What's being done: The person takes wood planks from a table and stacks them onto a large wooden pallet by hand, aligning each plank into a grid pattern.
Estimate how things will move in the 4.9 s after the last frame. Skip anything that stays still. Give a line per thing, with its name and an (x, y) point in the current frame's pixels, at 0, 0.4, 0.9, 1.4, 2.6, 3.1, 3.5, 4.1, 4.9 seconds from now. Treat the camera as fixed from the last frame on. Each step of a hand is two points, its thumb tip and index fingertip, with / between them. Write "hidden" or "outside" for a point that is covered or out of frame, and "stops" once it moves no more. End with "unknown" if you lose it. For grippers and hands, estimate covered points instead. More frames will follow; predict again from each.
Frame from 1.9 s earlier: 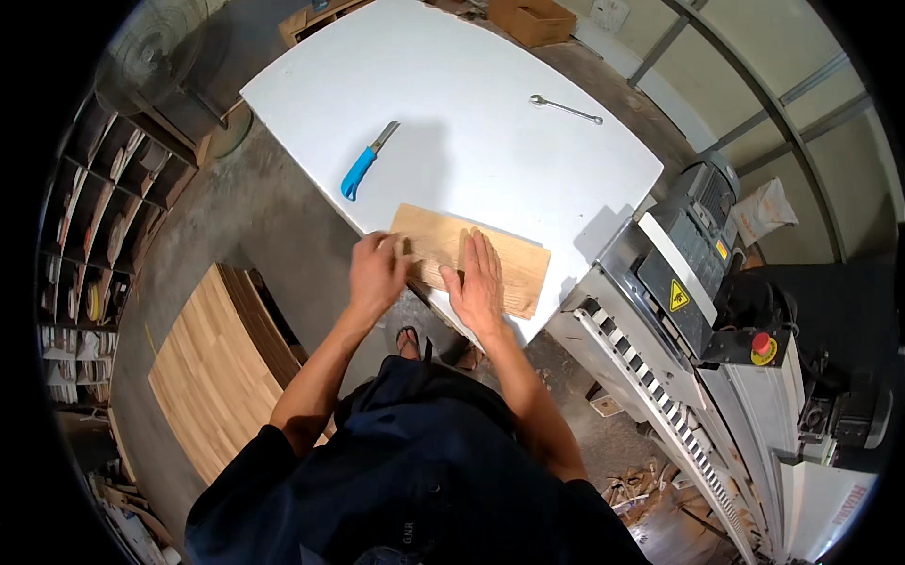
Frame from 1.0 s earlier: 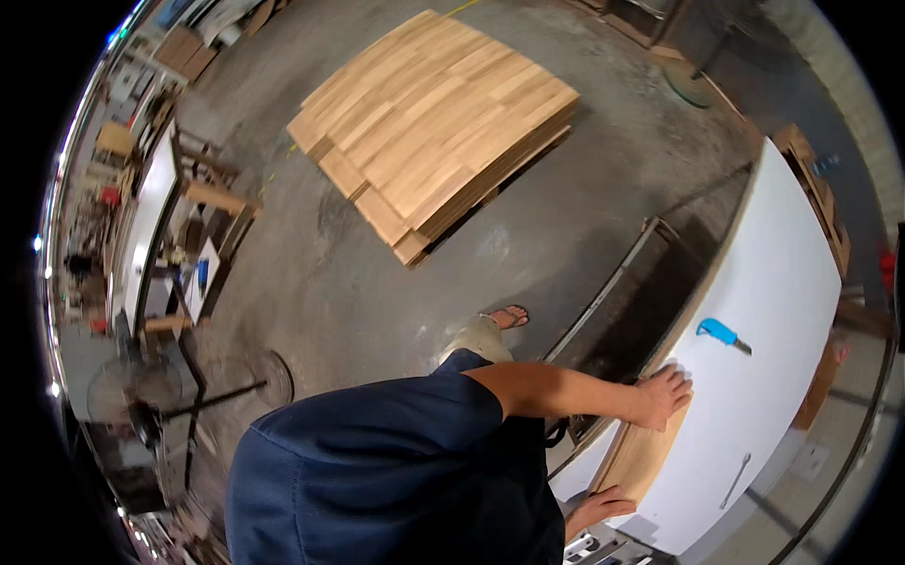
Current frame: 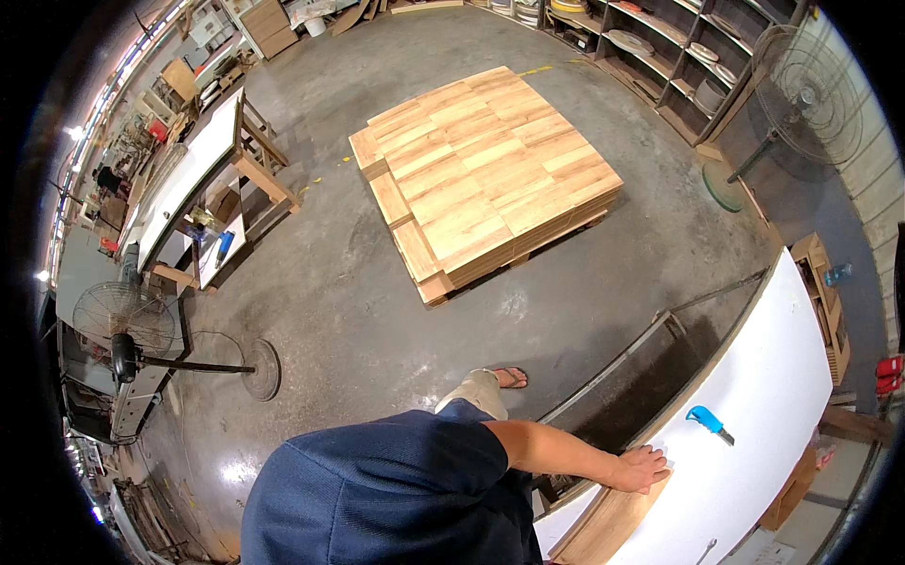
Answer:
stack of light wood planks: (611, 520) (613, 520) (614, 521) (612, 528) (616, 503) stops
left hand: (646, 493)/(666, 471) (645, 495)/(666, 472) (646, 496)/(667, 473) (653, 496)/(664, 489) (619, 516)/(640, 503) (607, 533)/(635, 513) (608, 539)/(629, 523) (607, 526)/(631, 524) (605, 521)/(630, 518)
right hand: (576, 553)/(566, 551) (575, 557)/(567, 555) outside outside (604, 551)/(609, 545) (609, 539)/(621, 536) (610, 535)/(617, 531) (600, 539)/(608, 534) outside

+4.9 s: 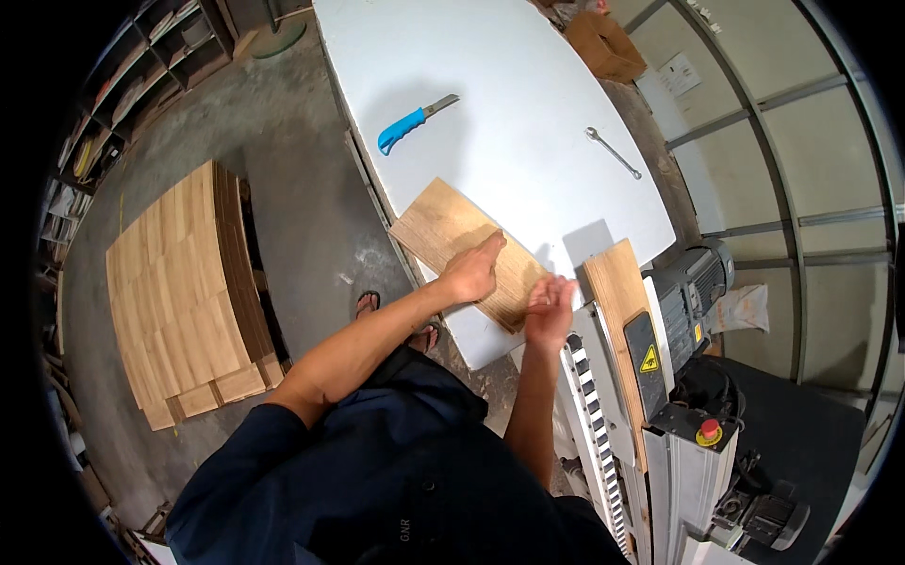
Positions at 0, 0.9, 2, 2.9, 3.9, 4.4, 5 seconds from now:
stack of light wood planks: (470, 251) (477, 257) (486, 234) (464, 254) (483, 255) (456, 246) (477, 254)
light wood plank: (618, 299) (618, 299) (618, 299) (618, 299) (643, 295) (456, 258) hidden
left hand: (487, 268)/(498, 236) (404, 220)/(395, 197) (418, 216)/(416, 179) (431, 204)/(409, 204) (451, 216)/(445, 208) (467, 246)/(472, 223) (423, 205)/(431, 192)
right hand: (572, 284)/(563, 274) (462, 292)/(449, 287) (540, 293)/(563, 279) (528, 298)/(525, 311) (636, 263)/(627, 252) (452, 284)/(444, 272) (534, 315)/(537, 314)

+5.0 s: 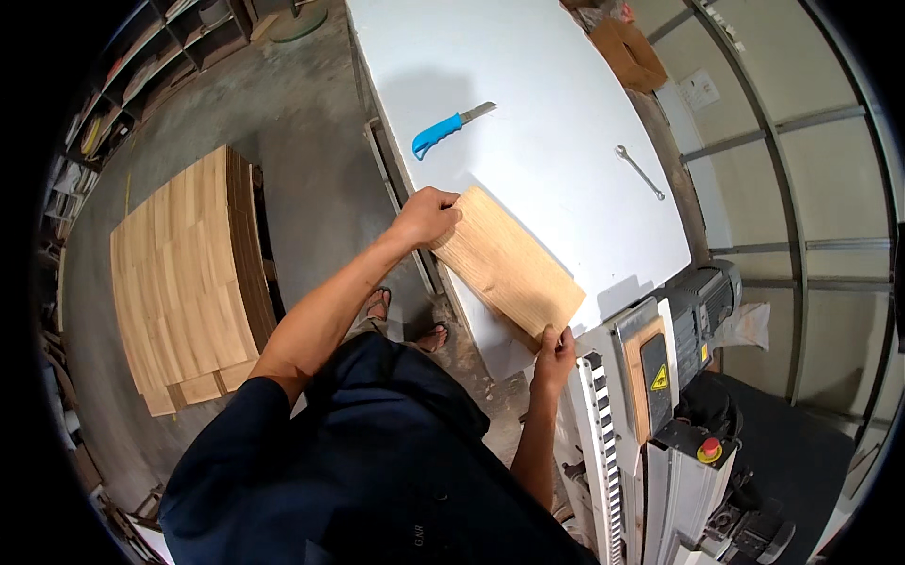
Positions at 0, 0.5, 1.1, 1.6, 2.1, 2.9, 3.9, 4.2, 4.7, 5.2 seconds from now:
stack of light wood planks: (506, 266) (513, 268) (484, 283) (383, 348) (264, 415) (206, 389) (204, 390) (199, 388) stops
left hand: (458, 214)/(464, 200) (472, 220)/(460, 216) (437, 269)/(419, 245) (342, 362)/(331, 343) (251, 430)/(247, 422) (200, 393)/(202, 391) (202, 397)/(205, 396) (195, 394)/(198, 392) stops
right hand: (556, 329)/(558, 327) (565, 323)/(555, 325) (565, 294)/(560, 296) (457, 310)/(458, 293) (292, 393)/(293, 381) (226, 375)/(231, 369) (222, 372)/(229, 371) (215, 369)/(220, 368) (210, 367)/(215, 368) (207, 369)/(216, 365)

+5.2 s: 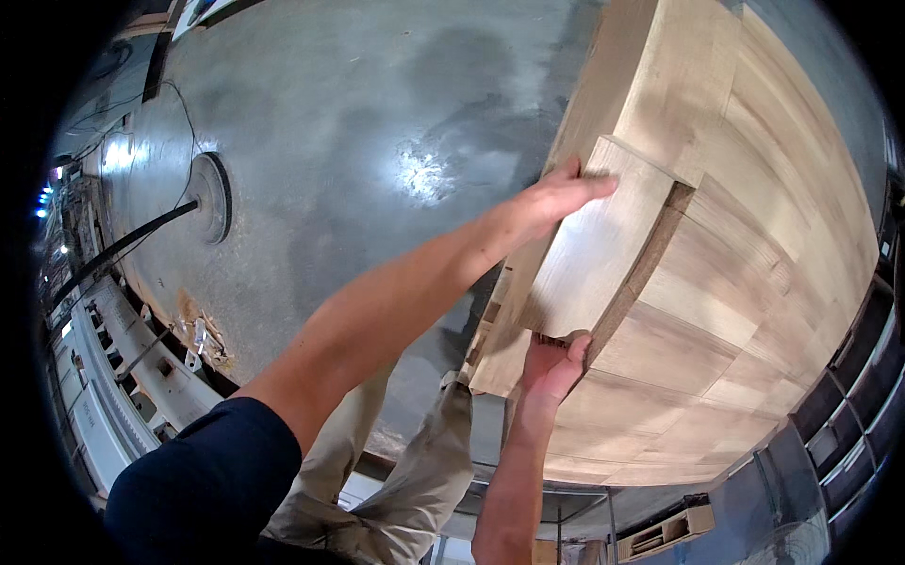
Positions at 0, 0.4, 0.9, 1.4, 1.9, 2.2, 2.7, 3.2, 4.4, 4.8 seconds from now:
left hand: (614, 182)/(582, 164) (506, 268)/(509, 275) (505, 332)/(505, 308) (508, 330)/(501, 314) (509, 331)/(498, 318) (511, 332)/(499, 318) (509, 329)/(500, 316) (517, 334)/(505, 312) (510, 337)/(504, 313) (503, 335)/(505, 311)
right hand: (589, 337)/(581, 309) (507, 400)/(487, 402) (511, 377)/(502, 364) (500, 375)/(504, 366) (512, 378)/(503, 368) (515, 379)/(504, 367) (518, 380)/(509, 368) (516, 384)/(507, 369) (512, 385)/(504, 369) (508, 377)/(501, 366)

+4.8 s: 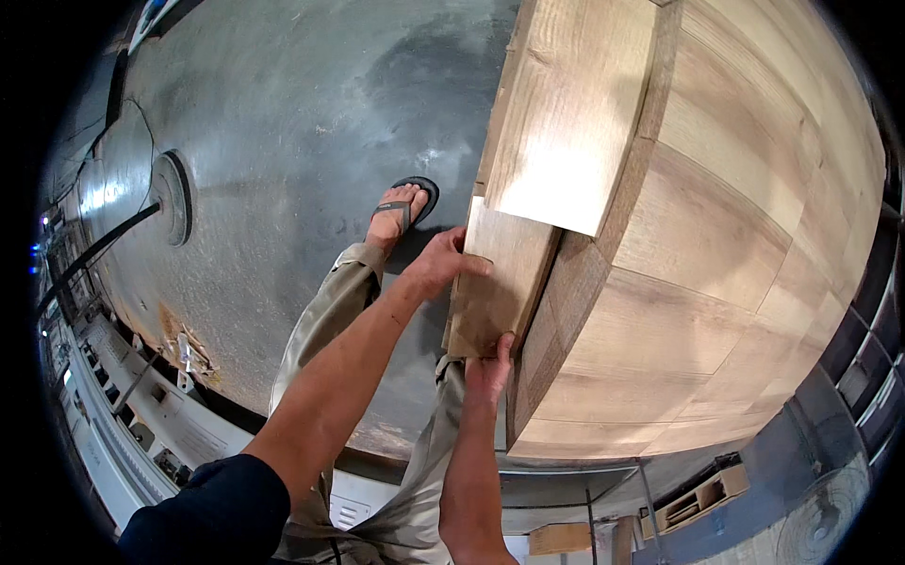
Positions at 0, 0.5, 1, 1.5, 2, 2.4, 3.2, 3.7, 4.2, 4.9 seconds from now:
small bundle of wood planks: (498, 280) (508, 258) (516, 236) (508, 254) (514, 243) (501, 219) (508, 242) (501, 234) (500, 243) (489, 372)
left hand: (493, 271)/(493, 244) (505, 243)/(501, 232) (519, 227)/(513, 210) (519, 219)/(496, 228) (518, 209)/(499, 206) (525, 198)/(513, 194) (515, 196)/(514, 191) (521, 186)/(511, 187) (507, 173)/(497, 176) (409, 419)/(396, 422)
right hand: (510, 336)/(501, 326) (511, 319)/(510, 311) (522, 308)/(513, 298) (516, 307)/(513, 299) (497, 306)/(503, 296) (523, 295)/(516, 289) (496, 296)/(488, 315) (496, 293)/(489, 319) (501, 291)/(490, 306) outside

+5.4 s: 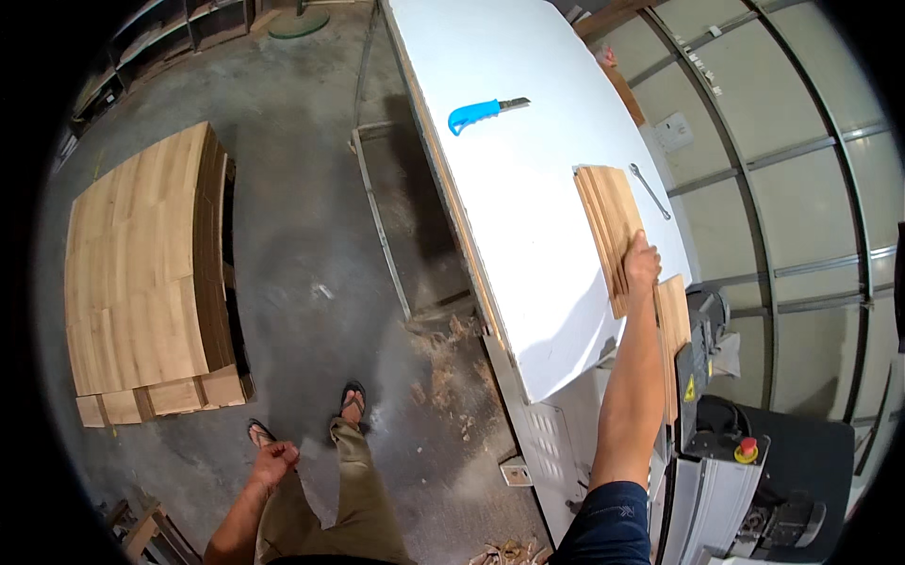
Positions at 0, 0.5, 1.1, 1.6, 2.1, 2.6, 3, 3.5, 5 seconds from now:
stack of oak-grain planks: (611, 233) (557, 253) (253, 426) (238, 389) (238, 383) (236, 382) (238, 382) (246, 380) (249, 376)
left hand: (294, 447)/(296, 454) (487, 348)/(473, 320) (276, 435)/(285, 426) (241, 393)/(248, 388) (239, 391)/(251, 399) (238, 393)/(246, 399) (230, 394)/(237, 399) (265, 428)/(262, 429) (301, 509)/(295, 506)
right hand: (635, 232)/(647, 247) (591, 264)/(604, 267) (329, 422)/(331, 408) (286, 372)/(287, 376) (282, 363)/(285, 369) (274, 365)/(277, 364) (275, 366)/(275, 363) (278, 365)/(283, 361) (284, 369)/(289, 365)

